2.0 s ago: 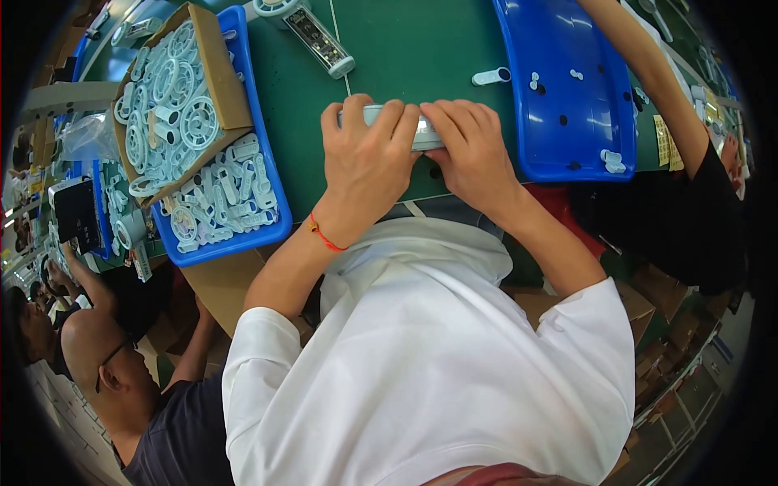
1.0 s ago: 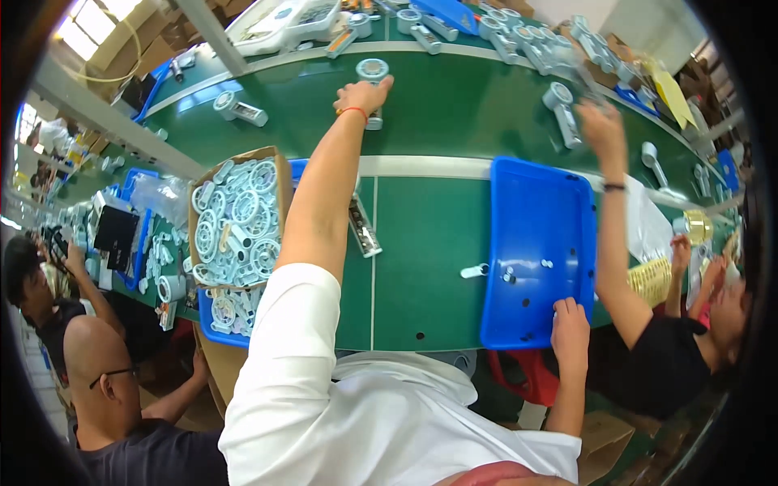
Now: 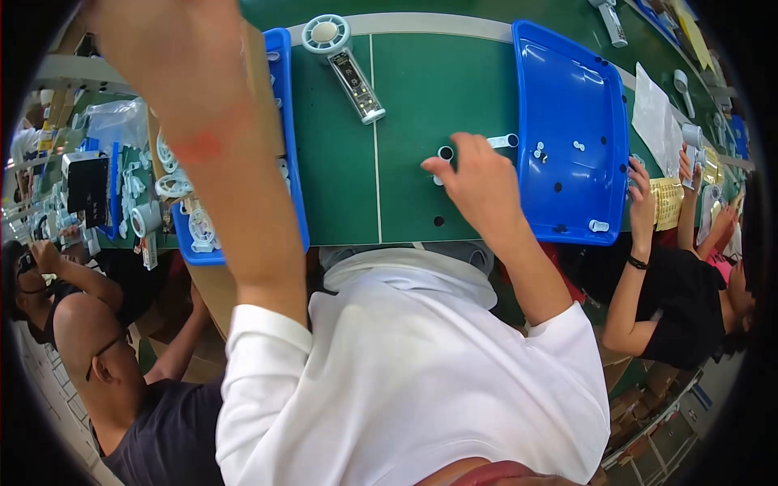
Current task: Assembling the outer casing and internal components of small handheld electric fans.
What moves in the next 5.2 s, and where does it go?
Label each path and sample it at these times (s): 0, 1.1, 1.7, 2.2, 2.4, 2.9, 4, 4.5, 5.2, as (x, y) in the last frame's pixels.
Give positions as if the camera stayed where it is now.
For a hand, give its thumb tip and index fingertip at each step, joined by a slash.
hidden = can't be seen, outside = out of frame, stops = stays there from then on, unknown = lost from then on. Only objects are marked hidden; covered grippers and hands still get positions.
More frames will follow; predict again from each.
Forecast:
light blue handheld fan: hidden (435, 161) (461, 168) (447, 163) (420, 173) (422, 173) (433, 178) (431, 175) (467, 153)
small light blue switch cover: (442, 165) (446, 193) (456, 194) hidden hidden hidden hidden hidden (455, 167)
left hand: outside (450, 217)/(416, 148) (452, 215)/(436, 154) (414, 215)/(410, 192) (437, 218)/(451, 175) (426, 198)/(435, 163) (425, 197)/(439, 159) (427, 196)/(441, 158) (437, 206)/(479, 169)
right hand: (448, 161)/(454, 139) (447, 194)/(452, 178) (448, 194)/(453, 164) (439, 207)/(448, 154) (444, 203)/(434, 159) (447, 201)/(449, 158) (450, 200)/(450, 161) (453, 196)/(453, 162) (607, 225)/(606, 212)

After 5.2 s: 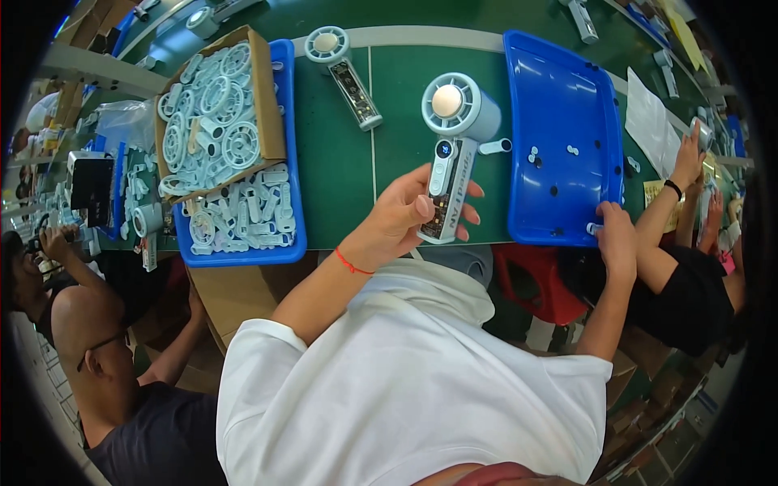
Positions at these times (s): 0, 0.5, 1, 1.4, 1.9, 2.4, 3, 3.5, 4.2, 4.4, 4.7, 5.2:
light blue handheld fan: (453, 152) outside outside stops
light blue handheld fan: (213, 16) (213, 16) (249, 8) outside (406, 166) (426, 164) (436, 159) (436, 157) (452, 151) (408, 177) (416, 186) (416, 186)
small light blue switch cover: (442, 165) outside outside outside hidden hidden hidden hidden hidden hidden hidden hidden
small light blue switch cover: (594, 228) (576, 177) (567, 179) (489, 189) (470, 193) (449, 192) (449, 191) (443, 183) (447, 182) hidden hidden hidden
left hand: (424, 201)/(469, 170) outside outside/(245, 19) outside (436, 192)/(418, 151) (451, 219)/(420, 153) (452, 214)/(422, 148) (442, 198)/(428, 157) (437, 196)/(411, 125) (423, 219)/(412, 187) (422, 214)/(431, 173) (420, 209)/(425, 175)
right hand: (604, 226)/(602, 212) (580, 178)/(578, 169) (565, 174)/(559, 163) (491, 197)/(480, 170) (472, 192)/(467, 162) (446, 195)/(449, 175) (450, 191)/(454, 176) (440, 180)/(450, 173) (429, 185)/(447, 144) (427, 202)/(427, 158) (441, 217)/(438, 173) (442, 213)/(438, 172)

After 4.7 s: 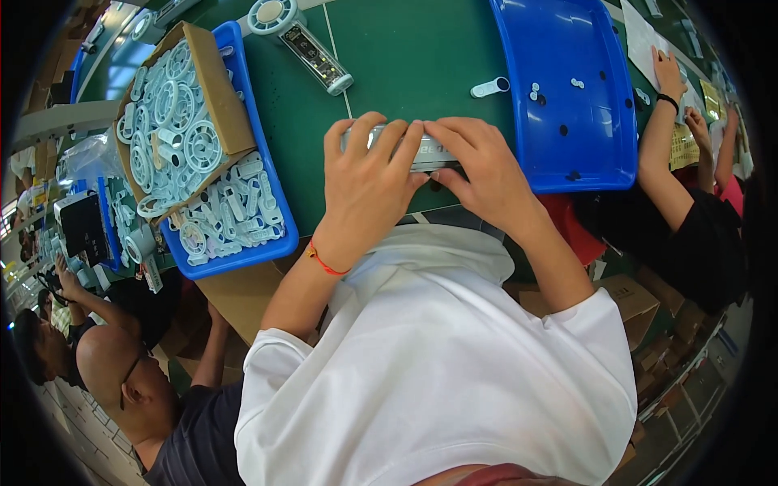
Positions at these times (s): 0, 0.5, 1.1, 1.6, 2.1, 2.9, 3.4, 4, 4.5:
light blue handheld fan: (407, 145) (408, 144) (399, 147) (492, 165) (383, 142) (392, 141) (414, 112) (389, 122) (379, 133)
small light blue switch cover: hidden hidden hidden hidden hidden hidden (425, 150) (396, 147) (382, 163)
left hand: (419, 174)/(421, 128) (417, 169)/(415, 131) (395, 174)/(370, 129) (389, 157)/(390, 154) (412, 177)/(415, 141) (403, 165)/(403, 129) (444, 179)/(382, 97) (413, 163)/(382, 111) (389, 169)/(398, 122)
right hand: (442, 174)/(430, 126) (442, 169)/(430, 125) (417, 167)/(400, 113) (424, 149)/(442, 137) (425, 165)/(405, 120) (428, 163)/(418, 124) (430, 162)/(417, 126) outside outside

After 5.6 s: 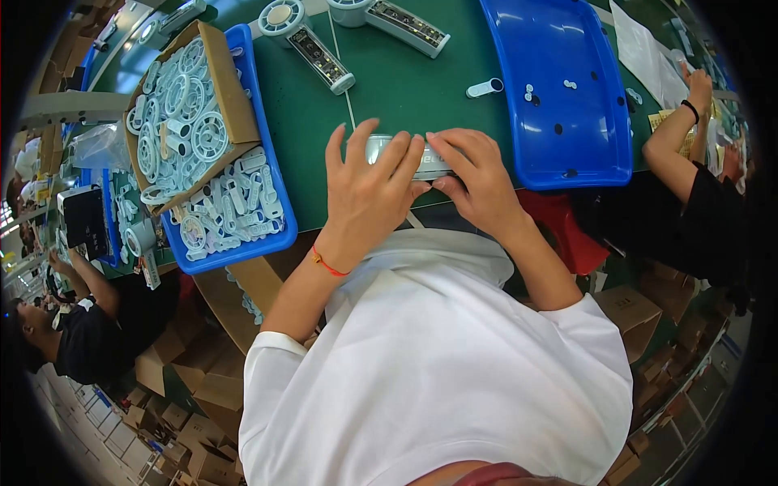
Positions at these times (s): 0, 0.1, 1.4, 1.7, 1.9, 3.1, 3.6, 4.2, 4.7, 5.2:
light blue handheld fan: (407, 157) (410, 154) (426, 101) (394, 83) outside outside outside outside outside hidden
light blue handheld fan: (173, 21) (173, 21) (173, 21) (173, 21) (173, 21) (244, 53) (285, 92) (322, 102) (322, 102) hidden
blue plastic tray: (559, 85) (559, 85) (559, 85) (559, 85) (559, 85) (559, 85) (559, 85) (548, 153) (548, 274) (525, 387)
small light blue switch cover: hidden hidden (443, 132) (399, 101) outside outside hidden hidden hidden hidden
left hand: (422, 180)/(416, 142) (423, 177)/(419, 141) (441, 164)/(404, 103) (431, 113)/(408, 87) outside (281, 58)/(273, 69) (341, 104)/(320, 103) (448, 208)/(450, 201) (483, 330)/(492, 293) (523, 299)/(521, 293)
right hand: (440, 181)/(431, 141) (439, 176)/(435, 139) (441, 166)/(437, 115) (466, 168)/(457, 127) (519, 162)/(508, 148) (440, 239)/(428, 235) (441, 270)/(430, 263) (507, 264)/(509, 261) (469, 386)/(484, 387) (482, 395)/(477, 398)

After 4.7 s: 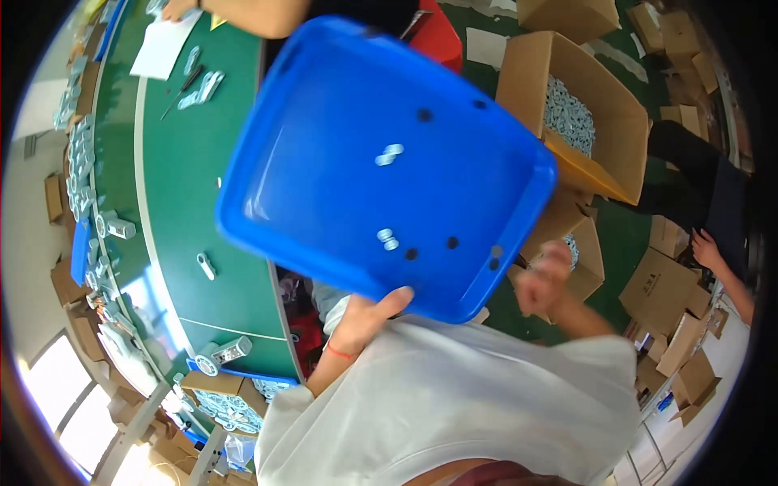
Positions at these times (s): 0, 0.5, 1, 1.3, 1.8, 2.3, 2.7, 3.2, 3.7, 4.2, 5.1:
blue plastic tray: (387, 170) (597, 149) (571, 123) (553, 127) (538, 121) (546, 116) stops
handful of light blue plastic covers: hidden hidden hidden hidden hidden (528, 171) (525, 180) (533, 177) (536, 120) (525, 130) (525, 130)
handful of light blue plastic covers: hidden hidden hidden hidden hidden hidden hidden hidden hidden (519, 172) (543, 113)
left hand: (408, 286)/(396, 243) (465, 148)/(461, 145) (524, 120)/(520, 120) (545, 148)/(540, 144) (518, 161)/(507, 155) (518, 169)/(502, 156) (517, 161)/(497, 155) (541, 157)/(529, 158) (547, 124)/(536, 114) (508, 159)/(489, 163) (539, 112)/(527, 105)
right hand: (498, 292)/(502, 282) (582, 210)/(585, 213) (578, 162)/(576, 165) (575, 162)/(574, 166) (557, 147)/(559, 147) (555, 172)/(556, 178) (538, 165)/(534, 178) (549, 162)/(538, 169) (550, 132)/(547, 133) (542, 164)/(542, 171) (550, 119)/(545, 123)

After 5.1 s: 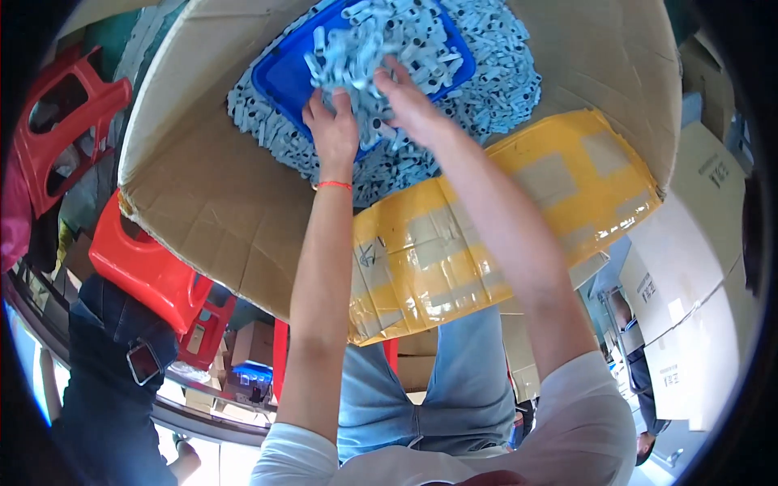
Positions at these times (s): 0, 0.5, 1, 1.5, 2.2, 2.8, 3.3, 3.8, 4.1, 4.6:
light blue handheld fan: hidden hidden hidden outside (217, 443) (244, 445) (255, 444) stops
light blue handheld fan: hidden hidden hidden hidden (282, 454) (282, 454) (275, 446) (268, 438) (274, 450) (289, 477)
blue plastic tray: (362, 70) (371, 69) (273, 295) (236, 469) (211, 420) (208, 428) stops
small light blue switch cover: hidden hidden hidden hidden hidden hidden hidden (214, 443) (260, 439) (266, 434)
left hand: (333, 94)/(313, 90) (322, 122)/(317, 120) (258, 332)/(257, 314) (257, 461)/(250, 454) (214, 419)/(208, 419) (231, 430)/(236, 426) (249, 433)/(251, 432) (260, 428)/(272, 421) (259, 470)/(259, 467) (286, 458)/(285, 453)
right hand: (371, 76)/(380, 66) (482, 51)/(484, 40) (588, 244)/(575, 177) (268, 484)/(249, 456) (239, 421)/(234, 409) (242, 448)/(244, 446) (213, 423)/(216, 424) (213, 443)/(215, 444) (260, 440)/(258, 438) (266, 432)/(268, 436)

